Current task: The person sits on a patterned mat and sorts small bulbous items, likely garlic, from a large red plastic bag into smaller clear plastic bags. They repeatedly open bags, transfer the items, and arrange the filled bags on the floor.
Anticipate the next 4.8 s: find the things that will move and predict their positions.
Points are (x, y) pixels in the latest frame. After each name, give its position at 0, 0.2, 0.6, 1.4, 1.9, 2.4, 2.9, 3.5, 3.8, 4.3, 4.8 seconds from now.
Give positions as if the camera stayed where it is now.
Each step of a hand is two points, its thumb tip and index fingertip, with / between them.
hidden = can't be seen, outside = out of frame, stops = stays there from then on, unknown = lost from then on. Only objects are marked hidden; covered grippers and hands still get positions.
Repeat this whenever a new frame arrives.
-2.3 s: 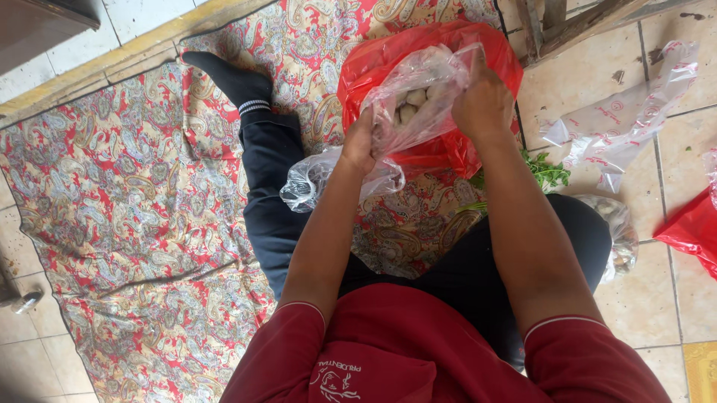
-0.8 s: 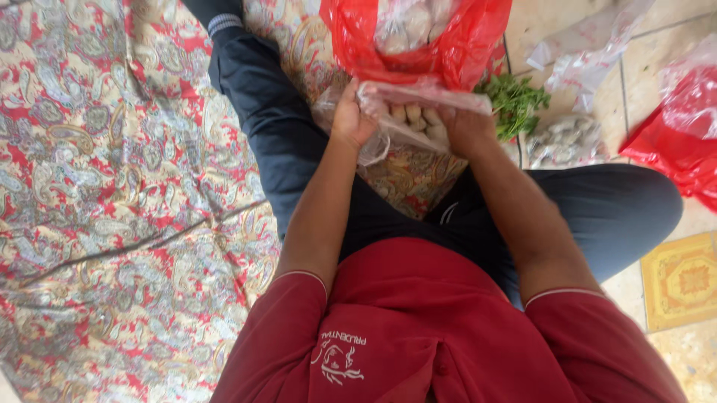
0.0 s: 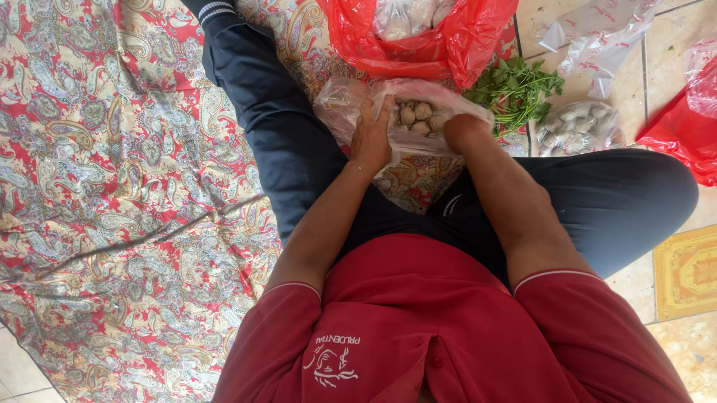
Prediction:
clear bag of larger tan balls: (417, 116) (420, 113) (417, 115) (419, 119) (416, 120) (416, 127) (451, 115) stops
clear bag of small pale balls: (577, 129) (577, 129) (577, 129) (577, 129) (577, 129) (577, 129) (595, 126) (580, 120) (522, 98) (504, 97) (518, 104)
left hand: (379, 144)/(390, 96) (388, 135)/(387, 85) (384, 114)/(389, 94) (393, 125)/(393, 103) (384, 136)/(382, 95) (379, 132)/(377, 103) (590, 58)/(605, 24) (501, 176)/(509, 152) (506, 142)/(508, 110) (522, 117)/(519, 82) (512, 103)/(495, 94)
right hand: (454, 139)/(451, 134) (445, 128)/(439, 124) (450, 100)/(462, 72) (445, 142)/(449, 99) (417, 173)/(408, 166) unknown

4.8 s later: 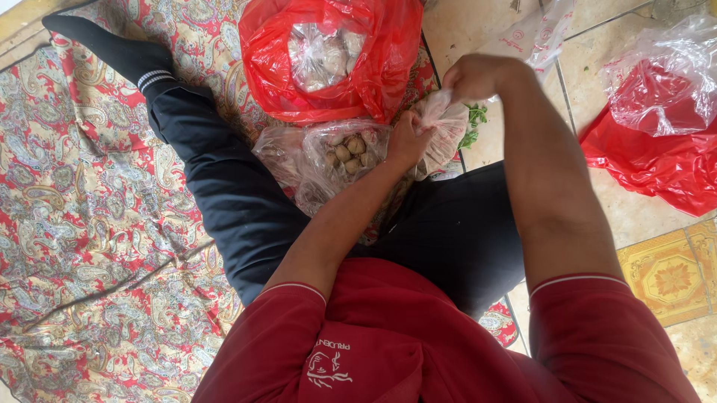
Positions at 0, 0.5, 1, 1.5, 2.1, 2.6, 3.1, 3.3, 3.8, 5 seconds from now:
clear bag of small pale balls: (439, 132) (430, 129) (426, 127) (430, 122) (441, 112) (437, 105) (443, 101) (442, 97) stops
left hand: (434, 132)/(420, 125) (434, 150)/(437, 139) (430, 150)/(429, 150) (438, 159)/(431, 156) (468, 190)/(453, 188) (435, 162)/(459, 154) (408, 188)/(414, 174) (419, 157)/(413, 152) (428, 111)/(403, 87) (420, 109)/(410, 99)
right hand: (451, 104)/(448, 93) (457, 137)/(440, 124) (448, 94)/(458, 101) (477, 60)/(474, 60) (469, 44)/(464, 11) (451, 47)/(436, 39) (495, 18)/(492, 15) (495, 28)/(492, 26) (467, 121)/(464, 116) (495, 89)/(470, 84)

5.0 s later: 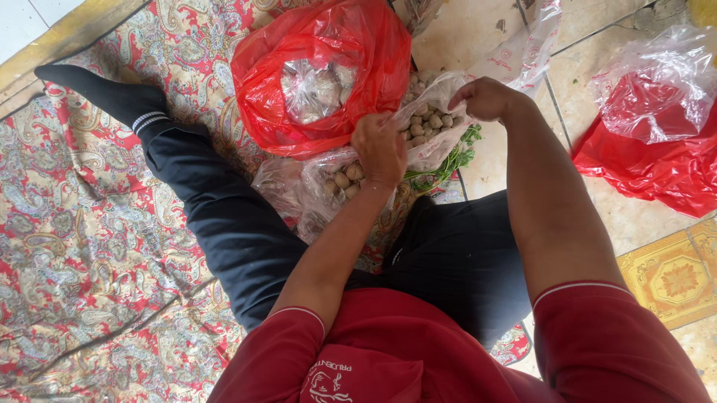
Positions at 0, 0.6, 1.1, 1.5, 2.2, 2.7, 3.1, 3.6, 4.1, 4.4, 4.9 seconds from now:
clear bag of larger tan balls: (342, 181) (342, 181) (342, 181) (342, 181) (342, 181) (342, 181) (360, 182) (360, 174) (361, 169) (360, 169) (349, 172)
clear bag of small pale balls: (429, 121) (422, 117) (424, 114) (427, 122) (411, 140) (426, 135) (429, 124) (427, 115) stops
left hand: (405, 137)/(395, 128) (388, 132)/(387, 84) (398, 150)/(384, 105) (298, 176)/(283, 155) (277, 208)/(270, 195) (285, 206)/(279, 201) (354, 189)/(349, 171) (318, 185)/(293, 159) (344, 190)/(339, 179) (319, 182)/(317, 179) (327, 184)/(317, 171)
right hand: (477, 112)/(453, 109) (448, 100)/(437, 87) (438, 144)/(424, 135) (454, 155)/(438, 148) (406, 224)/(403, 205) (413, 175)/(421, 144) (398, 178)/(387, 174) (428, 138)/(427, 128) (381, 181)/(384, 170) (405, 174)/(409, 162) (361, 176)/(351, 170)

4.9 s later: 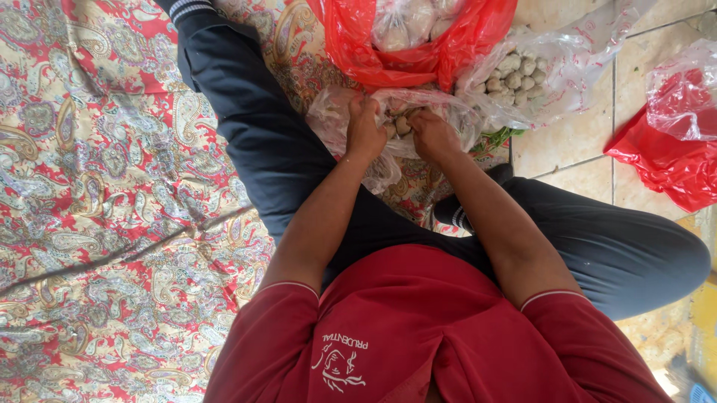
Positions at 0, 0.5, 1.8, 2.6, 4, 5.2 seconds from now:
clear bag of larger tan balls: (400, 123) (413, 122) (406, 120) (418, 119) (408, 126) (409, 134)
left hand: (381, 130)/(377, 112) (378, 140)/(382, 104) (460, 134)/(434, 119) (397, 133)/(378, 103) (390, 116)/(388, 100) (373, 132)/(378, 126)
right hand: (420, 129)/(410, 120) (442, 147)/(438, 142) (520, 125)/(513, 89) (457, 126)/(462, 110) (424, 102)/(425, 101) (444, 142)/(452, 120)

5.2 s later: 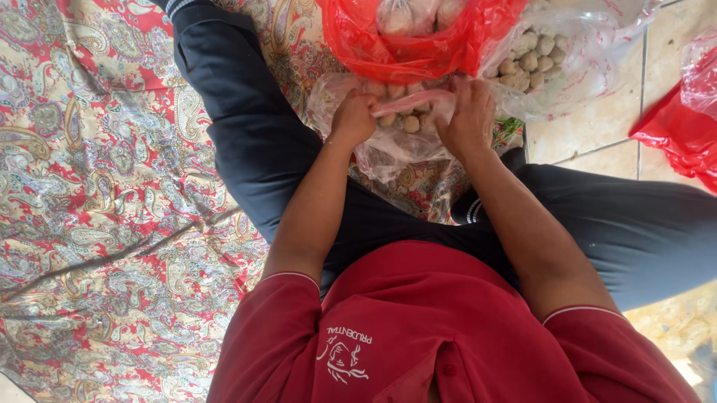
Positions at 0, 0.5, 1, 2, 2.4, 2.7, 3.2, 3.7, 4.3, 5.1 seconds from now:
clear bag of larger tan balls: (406, 115) (398, 110) (389, 103) (378, 101) (378, 103) (393, 92) (394, 102) (408, 112) (397, 128) (402, 132)
left hand: (366, 114)/(371, 107) (368, 143)/(368, 134) (365, 148)/(364, 137) (357, 146)/(358, 142) (350, 128)/(353, 113) (351, 78)/(350, 74) (368, 85)/(369, 90) (388, 92)/(382, 75) (375, 89)/(372, 80) (368, 133)/(349, 105)
right hand: (438, 120)/(446, 96) (426, 127)/(436, 129) (404, 126)/(415, 93) (383, 103)/(383, 79) (379, 110)/(378, 87) (414, 120)/(410, 102) (420, 91)/(422, 74) (436, 86)/(428, 72) (442, 134)/(443, 124) (467, 148)/(488, 119)

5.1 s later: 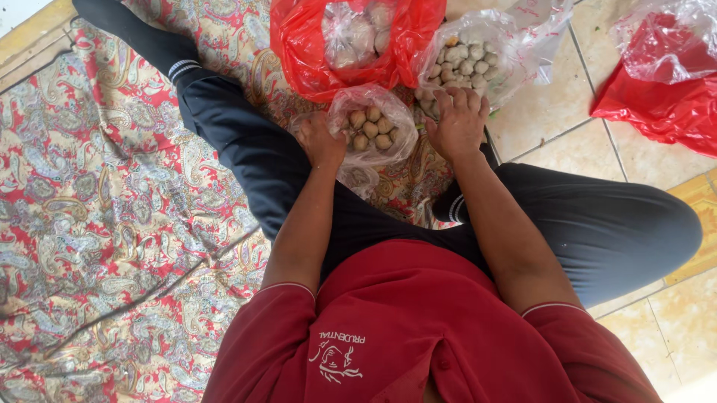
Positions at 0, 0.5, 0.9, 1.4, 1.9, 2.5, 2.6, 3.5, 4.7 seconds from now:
clear bag of larger tan balls: (371, 127) (369, 125) (372, 121) (376, 112) (376, 112) (376, 112) (376, 112) (374, 115) (315, 99)
clear bag of small pale balls: (462, 67) (462, 67) (462, 67) (457, 67) (458, 95) (457, 95) (458, 90) (454, 81) (454, 81)
left hand: (343, 136)/(321, 116) (344, 138)/(319, 118) (399, 111)/(395, 106) (447, 93)/(440, 81) (429, 80)/(402, 58) (411, 92)/(412, 87) (408, 86)/(411, 85) (354, 127)/(332, 105) (338, 141)/(326, 130)
right hand: (427, 123)/(437, 92) (461, 129)/(469, 108) (488, 90)/(489, 85) (501, 36)/(495, 11) (519, 93)/(521, 80) (517, 60)/(510, 45) (526, 50)/(525, 35) (401, 144)/(418, 109) (443, 137)/(444, 131)

